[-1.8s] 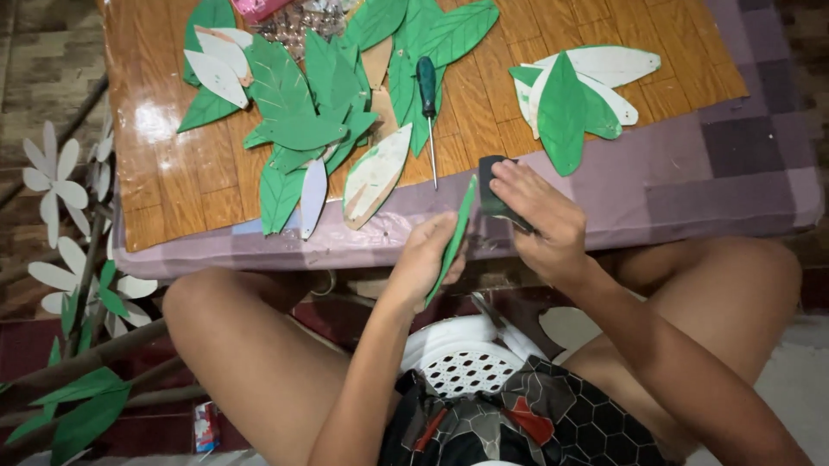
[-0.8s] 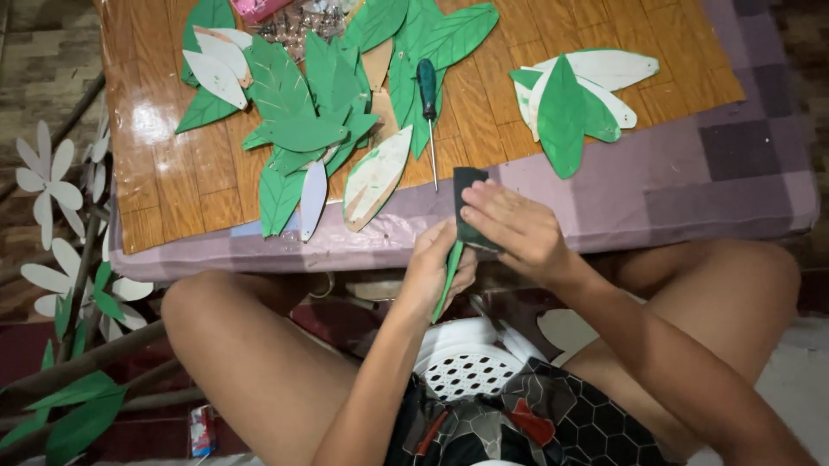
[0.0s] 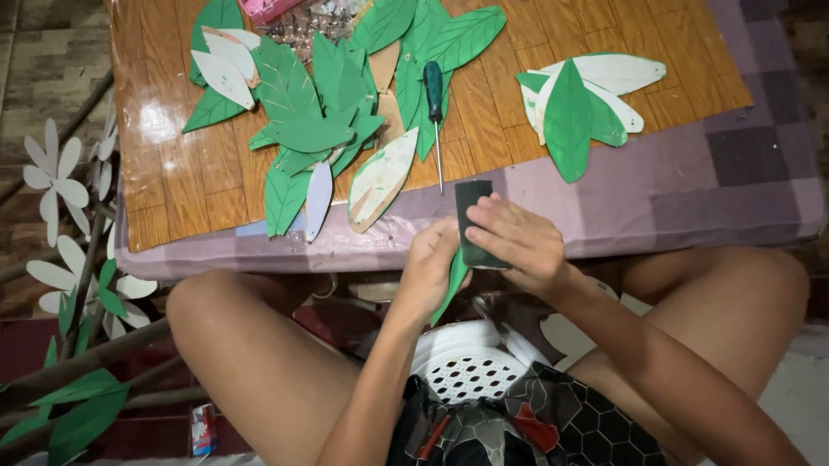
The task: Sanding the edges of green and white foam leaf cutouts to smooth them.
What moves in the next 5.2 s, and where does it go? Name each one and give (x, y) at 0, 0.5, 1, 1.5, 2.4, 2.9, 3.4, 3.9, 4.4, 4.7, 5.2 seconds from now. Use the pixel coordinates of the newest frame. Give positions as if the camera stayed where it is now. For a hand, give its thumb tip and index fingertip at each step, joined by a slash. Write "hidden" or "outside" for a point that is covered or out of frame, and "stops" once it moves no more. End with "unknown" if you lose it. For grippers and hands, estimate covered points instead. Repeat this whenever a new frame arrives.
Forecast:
small green foam leaf: (455, 268) (451, 252) (441, 247) (441, 236) (440, 250) (442, 264) (444, 254) (463, 256) (471, 273) (466, 268) (449, 259)
dark folded sandpaper: (478, 225) (467, 241) (446, 257) (438, 279) (440, 252) (449, 250) (446, 263) (491, 215) (557, 164) (547, 170) (522, 197)
left hand: (460, 226)/(474, 237) (444, 220)/(463, 233) (447, 217)/(459, 224) (441, 208)/(457, 238) (444, 220)/(454, 242) (450, 215)/(457, 237) (448, 220)/(457, 238) (460, 224)/(467, 222) (469, 246)/(477, 240) (447, 221)/(484, 239) (449, 217)/(467, 217)
right hand: (496, 271)/(465, 237) (485, 285)/(464, 262) (440, 281)/(429, 257) (452, 311)/(430, 304) (459, 279)/(431, 270) (461, 276)/(439, 267) (464, 296)/(442, 290) (519, 264)/(485, 229) (570, 169)/(549, 158) (561, 175)/(537, 169) (534, 200)/(515, 186)

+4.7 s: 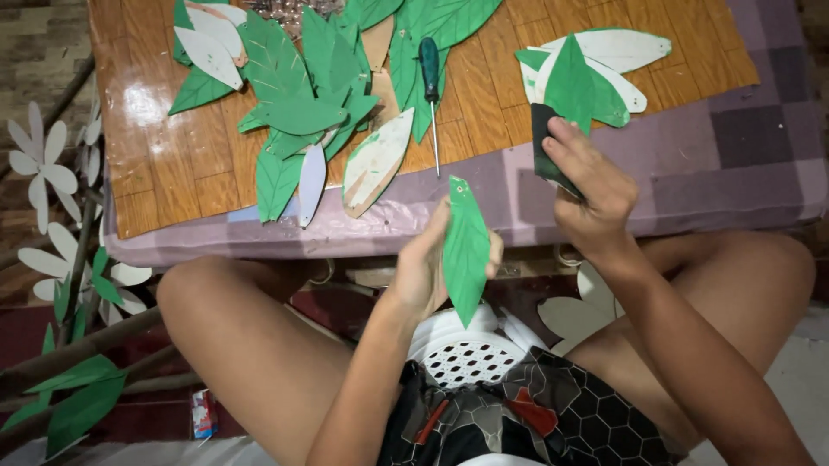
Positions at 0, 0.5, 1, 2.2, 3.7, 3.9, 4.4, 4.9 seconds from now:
small green foam leaf: (465, 250) (447, 241) (458, 243) (475, 254) stops
dark folded sandpaper: (549, 148) (523, 177) (509, 217) (504, 235) (497, 239) (500, 224) (507, 207) (500, 219)
left hand: (445, 202)/(484, 220) (447, 197)/(466, 198) (454, 198)/(475, 215) (471, 207)/(482, 236) (459, 207)/(471, 240) (457, 205)/(470, 237) (467, 214)/(490, 231) (467, 214)/(483, 238)
right hand: (564, 153)/(540, 146) (535, 180)/(516, 165) (491, 208)/(496, 200) (491, 217)/(500, 227) (502, 223)/(498, 235) (506, 212)/(504, 220) (513, 200)/(514, 208) (497, 213)/(498, 218)

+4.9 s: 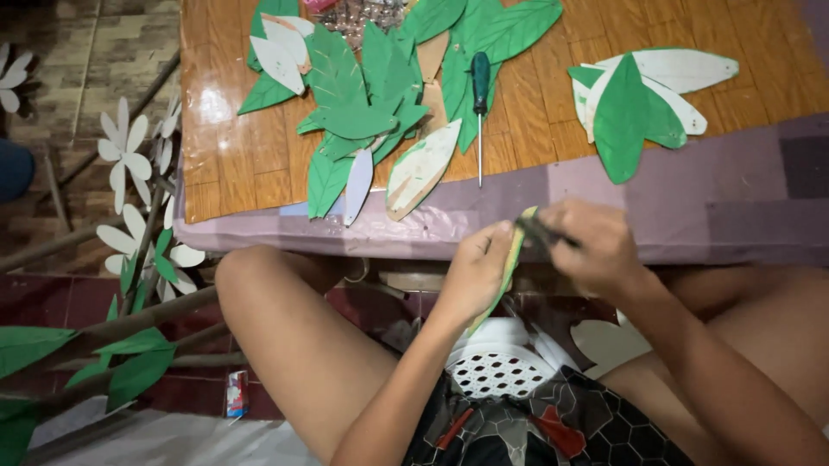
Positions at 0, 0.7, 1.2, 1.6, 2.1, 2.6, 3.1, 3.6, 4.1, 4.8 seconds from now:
small green foam leaf: (508, 269) (499, 269) (499, 267) (498, 267) (498, 264) (488, 260) (489, 259) (490, 257) (477, 251) (461, 243)
dark folded sandpaper: (540, 233) (530, 236) (518, 252) (515, 257) (515, 253) (499, 273) (500, 262) (502, 266) (486, 309) (516, 281)
left hand: (507, 226)/(520, 250) (494, 224)/(512, 231) (493, 220)/(508, 235) (489, 216)/(502, 232) (494, 217)/(506, 233) (480, 215)/(496, 230) (485, 216)/(502, 231) (481, 212)/(497, 227) (467, 210)/(482, 221) (425, 197)/(459, 208)
right hand: (537, 227)/(538, 232) (520, 220)/(537, 212) (535, 236)/(534, 254) (533, 243)/(530, 257) (532, 246)/(529, 252) (506, 268)/(511, 279) (509, 265)/(515, 267) (508, 264)/(520, 277) (492, 305)/(512, 314) (489, 272)/(477, 259)

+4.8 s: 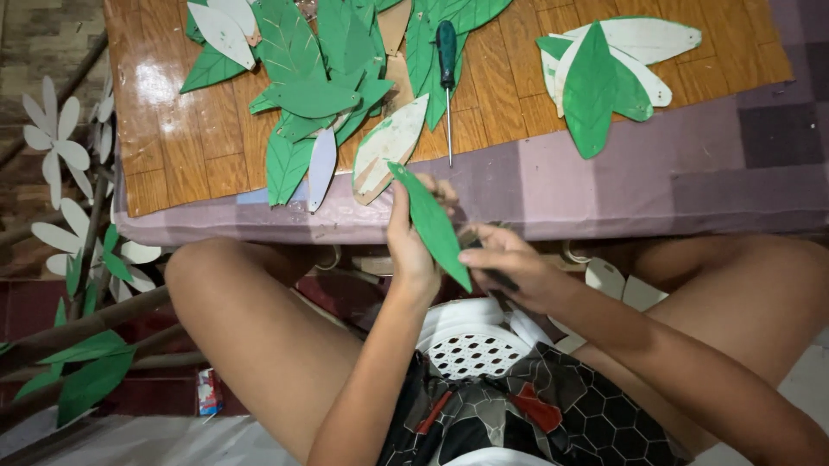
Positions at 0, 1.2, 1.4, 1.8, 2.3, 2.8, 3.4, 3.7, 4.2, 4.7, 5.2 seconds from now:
small green foam leaf: (431, 225) (595, 64) stops
dark folded sandpaper: (490, 261) (553, 167) (551, 175) (557, 179) (572, 173) (591, 169) (548, 181) (551, 173) (519, 203) (532, 188) (509, 206)
large green foam leaf with white back: (389, 146) (430, 153) (461, 170) (459, 191) (484, 196) (510, 217) (516, 204) (520, 201) (502, 200) (511, 200) (498, 193)
left hand: (392, 178)/(428, 188) (437, 182)/(419, 159) (455, 201)/(450, 175) (416, 180)/(497, 209) (449, 183)/(511, 202) (514, 229)/(524, 228) (508, 226)/(506, 208) (513, 228)/(509, 209) (496, 220)/(487, 197) (498, 229)/(496, 204) (495, 218)/(492, 207)
right hand: (461, 254)/(449, 241) (555, 146)/(559, 147) (556, 153)/(553, 154) (562, 161)/(564, 161) (590, 134)/(549, 153) (590, 141)/(559, 161) (566, 141)/(522, 146) (580, 142)/(527, 145) (521, 161)/(506, 175) (541, 168)/(502, 169) (516, 159)/(502, 176)

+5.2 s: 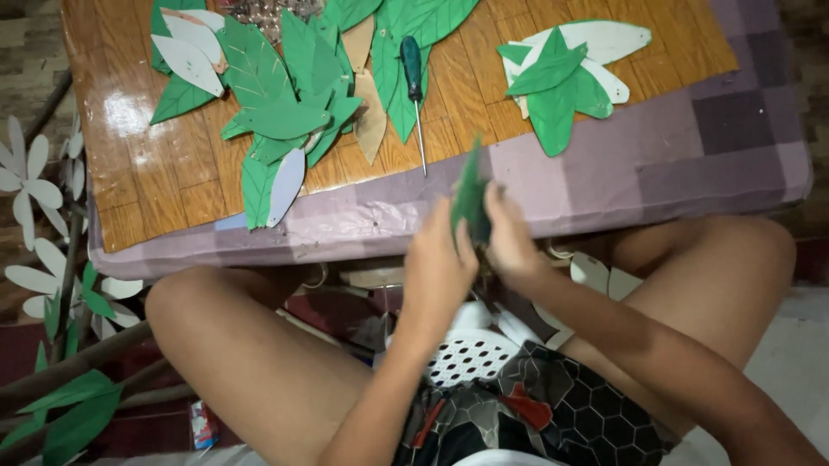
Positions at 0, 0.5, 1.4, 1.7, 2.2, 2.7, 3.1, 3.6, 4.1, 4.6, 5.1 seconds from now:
dark folded sandpaper: (482, 211) (493, 196) (477, 214) (467, 239) (454, 249) (469, 233) (469, 232) (455, 247) (467, 239) stops
large green foam leaf with white back: (466, 201) (474, 197) (447, 190) (431, 195) (387, 196) (405, 197) (391, 209) (337, 193) (349, 197) stops
left hand: (466, 225)/(463, 214) (475, 222)/(469, 206) (447, 203)/(445, 224) (434, 201)/(431, 217) (400, 196)/(392, 198) (423, 194)/(416, 202) (407, 208)/(395, 205) (349, 200)/(318, 198) (335, 185)/(355, 162) (337, 188)/(358, 166) (343, 188)/(360, 177)
right hand: (482, 166)/(474, 183) (508, 166)/(463, 169) (483, 177)/(470, 190) (473, 204)/(460, 221) (461, 247)/(460, 230) (459, 246)/(481, 213) (482, 204)/(461, 233) (469, 211)/(454, 227) (489, 209)/(439, 216) stops

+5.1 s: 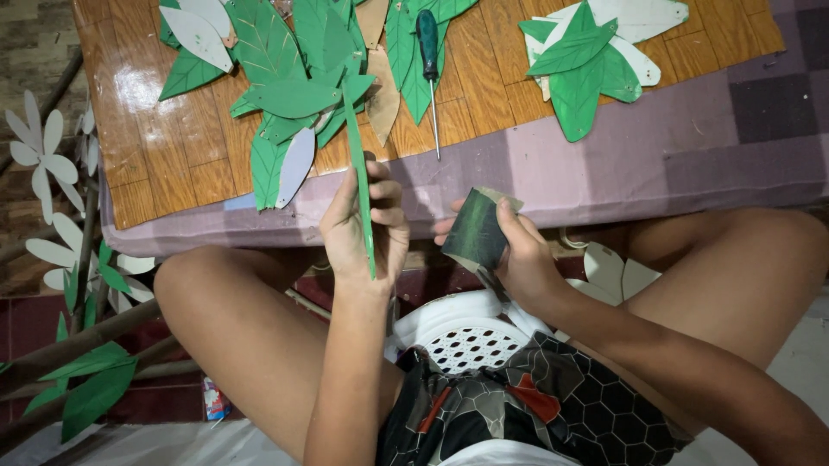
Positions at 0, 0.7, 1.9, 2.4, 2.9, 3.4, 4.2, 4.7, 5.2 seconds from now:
dark folded sandpaper: (478, 229) (496, 218) (500, 214) (485, 234) (546, 159) (573, 128) (519, 146) (519, 137) (585, 108)
large green foam leaf with white back: (360, 179) (435, 177) (447, 182) (424, 173) (474, 246) (476, 213) (478, 202) (472, 198) (477, 188)
left hand: (352, 172)/(370, 161) (439, 181)/(433, 178) (451, 181)/(441, 178) (426, 179)/(416, 170) (480, 246)/(481, 232) (468, 197)/(500, 197) (489, 207)/(490, 208) (490, 204)/(480, 196) (490, 214)/(473, 188)
right hand: (503, 198)/(450, 207) (512, 175)/(480, 187) (511, 173)/(488, 177) (488, 180)/(454, 195) (562, 119)/(526, 123) (623, 103)/(564, 95) (541, 156)/(494, 141) (535, 159)/(496, 130) (586, 110)/(574, 87)

